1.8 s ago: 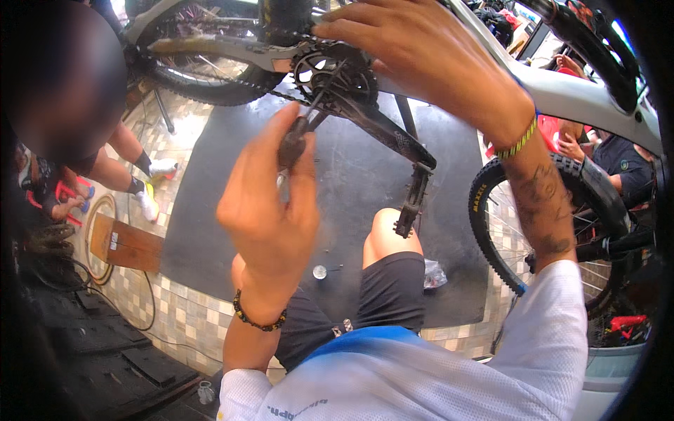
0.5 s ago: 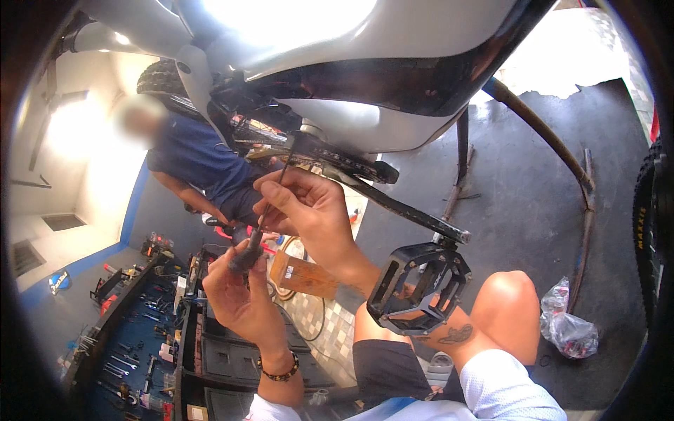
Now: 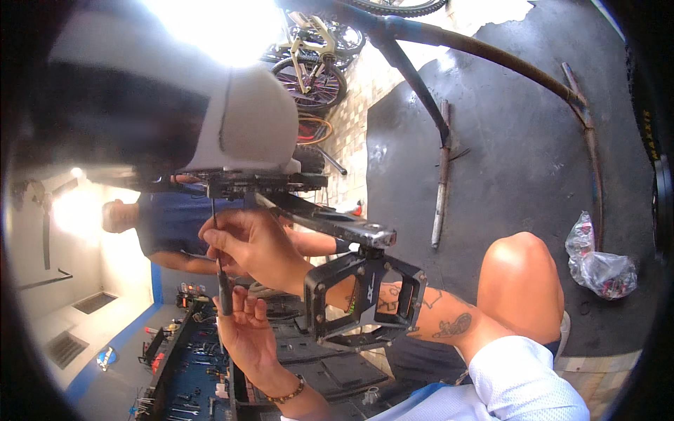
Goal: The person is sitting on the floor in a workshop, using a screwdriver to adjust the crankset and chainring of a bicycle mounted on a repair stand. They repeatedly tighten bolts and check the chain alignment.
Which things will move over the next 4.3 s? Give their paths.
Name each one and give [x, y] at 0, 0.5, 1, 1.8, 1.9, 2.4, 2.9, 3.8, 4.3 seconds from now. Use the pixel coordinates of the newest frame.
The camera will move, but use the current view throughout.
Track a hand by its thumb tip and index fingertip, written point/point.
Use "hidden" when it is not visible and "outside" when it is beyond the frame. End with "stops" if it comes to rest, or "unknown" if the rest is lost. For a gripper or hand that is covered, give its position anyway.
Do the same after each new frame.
green T-handle hex key: [222, 276] [221, 287] [216, 298] [215, 298] [214, 295] [210, 299] [221, 297] [219, 297] [217, 289]
left hand: [214, 306]/[224, 283] [233, 306]/[215, 307] [223, 310]/[200, 302] [220, 313]/[198, 310] [221, 311]/[198, 311] [204, 324]/[236, 316] [190, 316]/[228, 295] [187, 320]/[242, 295] [188, 317]/[247, 292]
right hand: [205, 233]/[203, 236] [205, 236]/[198, 241] [205, 235]/[198, 247] [199, 235]/[191, 240] [200, 234]/[192, 240] [204, 229]/[194, 239] [219, 232]/[210, 242] [204, 234]/[200, 243] [219, 245]/[214, 242]

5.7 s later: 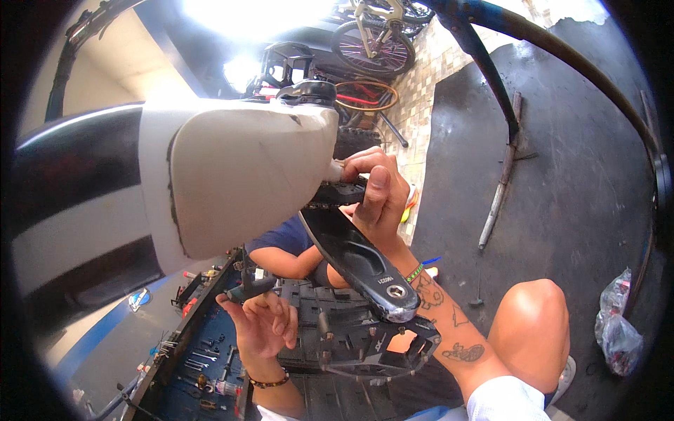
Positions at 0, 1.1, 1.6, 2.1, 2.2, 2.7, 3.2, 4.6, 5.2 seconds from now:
green T-handle hex key: [247, 286] [316, 222] [400, 250] [372, 243] [360, 296] [359, 295] [439, 289] [448, 299] [448, 299]
black crank arm with pedal: [383, 310] [383, 310] [591, 267] [513, 308] [520, 289] [171, 271] [223, 258] hidden hidden
left hand: [214, 297]/[272, 310] [260, 279]/[280, 257] [303, 286]/[278, 263] [286, 295]/[269, 276] [291, 294]/[281, 284] [507, 246]/[518, 256] [534, 246]/[544, 257] [518, 269]/[518, 267] [532, 274]/[532, 267]
right hand: [373, 166]/[348, 178] [409, 156]/[384, 144] [618, 282]/[587, 209] [480, 340]/[504, 283] [498, 331]/[516, 273] [153, 331]/[212, 246] [203, 197]/[215, 191] [308, 217]/[326, 208] [314, 232]/[335, 218]

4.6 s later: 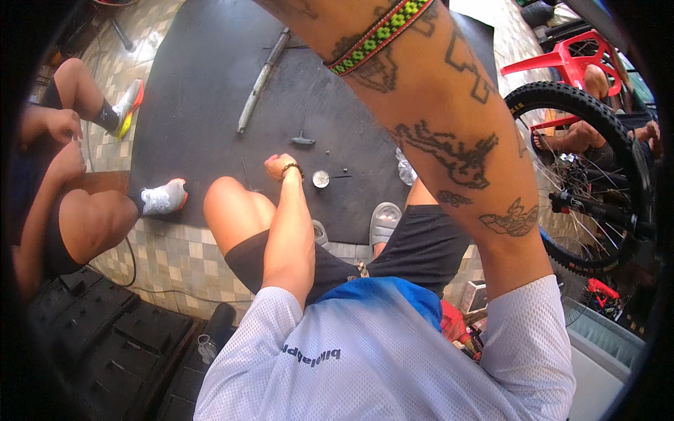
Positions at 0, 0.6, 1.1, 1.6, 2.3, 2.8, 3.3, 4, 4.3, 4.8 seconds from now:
green T-handle hex key: [246, 177] [246, 177] [277, 155] [370, 100] outside outside [439, 12] outside outside hidden
left hand: [281, 155]/[277, 154] [305, 153]/[303, 147] [254, 178]/[242, 182] [357, 77]/[334, 27] outside outside outside outside unknown

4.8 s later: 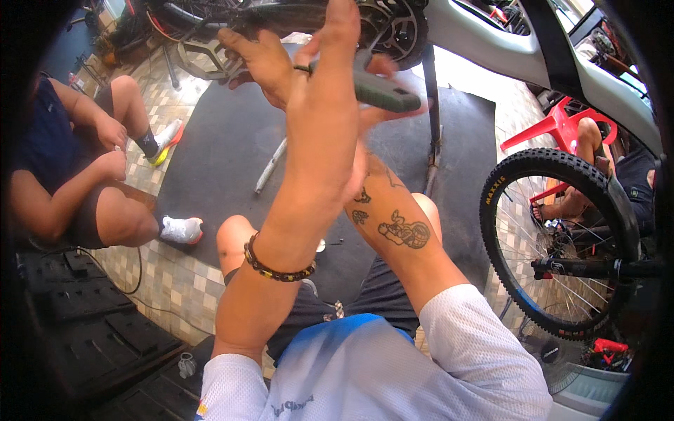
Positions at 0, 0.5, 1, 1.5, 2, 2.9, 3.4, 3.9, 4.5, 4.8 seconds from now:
green T-handle hex key: [371, 84] [327, 71] [162, 149] [284, 95] [326, 92] [298, 78] [285, 234] [306, 232] [302, 172] [338, 118]
black crank arm with pedal: [216, 51] [221, 49] [258, 72] [412, 151] [407, 150] [401, 147] [527, 52] outside [339, 19] [339, 19]
left hand: [354, 13]/[356, 29] [288, 30]/[363, 55] [177, 124]/[192, 106] [296, 92]/[297, 80] [317, 87]/[319, 63] [260, 61]/[329, 24] [266, 210]/[315, 215] [293, 214]/[331, 221] [321, 160]/[322, 147] [352, 104]/[356, 98]
right hand: [217, 39]/[232, 37] [229, 51]/[238, 44] [255, 67]/[262, 64] [419, 151]/[413, 157] [415, 148]/[414, 158] [411, 146]/[410, 156] [581, 77]/[544, 61] unknown

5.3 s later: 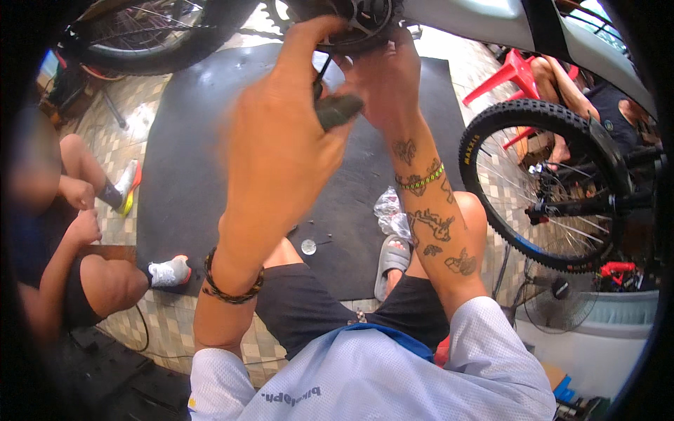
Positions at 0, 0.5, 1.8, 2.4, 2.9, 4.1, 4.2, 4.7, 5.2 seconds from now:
green T-handle hex key: [332, 105] [312, 84] hidden hidden hidden hidden hidden hidden hidden
left hand: [338, 83]/[328, 48] [295, 95]/[293, 78] [240, 122]/[194, 72] [257, 97]/[229, 64] [276, 81]/[235, 72] [279, 84]/[247, 62] [279, 82]/[248, 61] [271, 88]/[238, 65] [265, 89]/[233, 64]
right hand: [384, 23]/[354, 4] [354, 25]/[333, 10] [321, 47]/[288, 21] [318, 42]/[295, 21] [324, 40]/[301, 21] [321, 48]/[290, 28] [322, 48]/[292, 28] [328, 47]/[296, 26] unknown

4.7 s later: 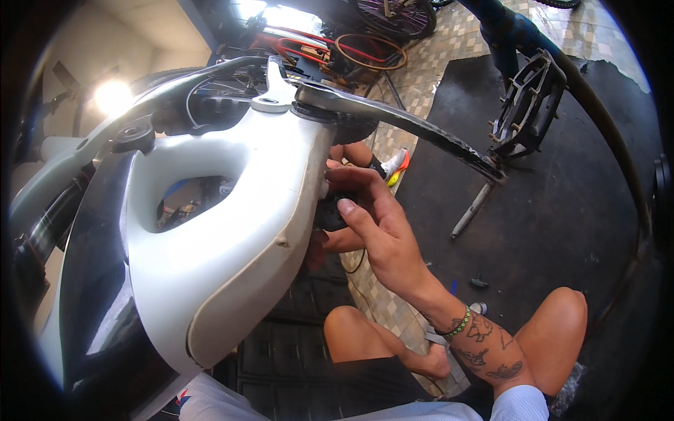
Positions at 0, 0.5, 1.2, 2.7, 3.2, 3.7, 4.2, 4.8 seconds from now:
small silver bolt: hidden hidden hidden [370, 231] [481, 225] [532, 281] [538, 294] [533, 290]
left hand: [305, 236]/[302, 210] [302, 235]/[298, 211] [303, 238]/[297, 214] [371, 230]/[377, 236] [479, 225]/[477, 227] [530, 281]/[528, 274] [535, 292]/[533, 285] [530, 288]/[530, 284]

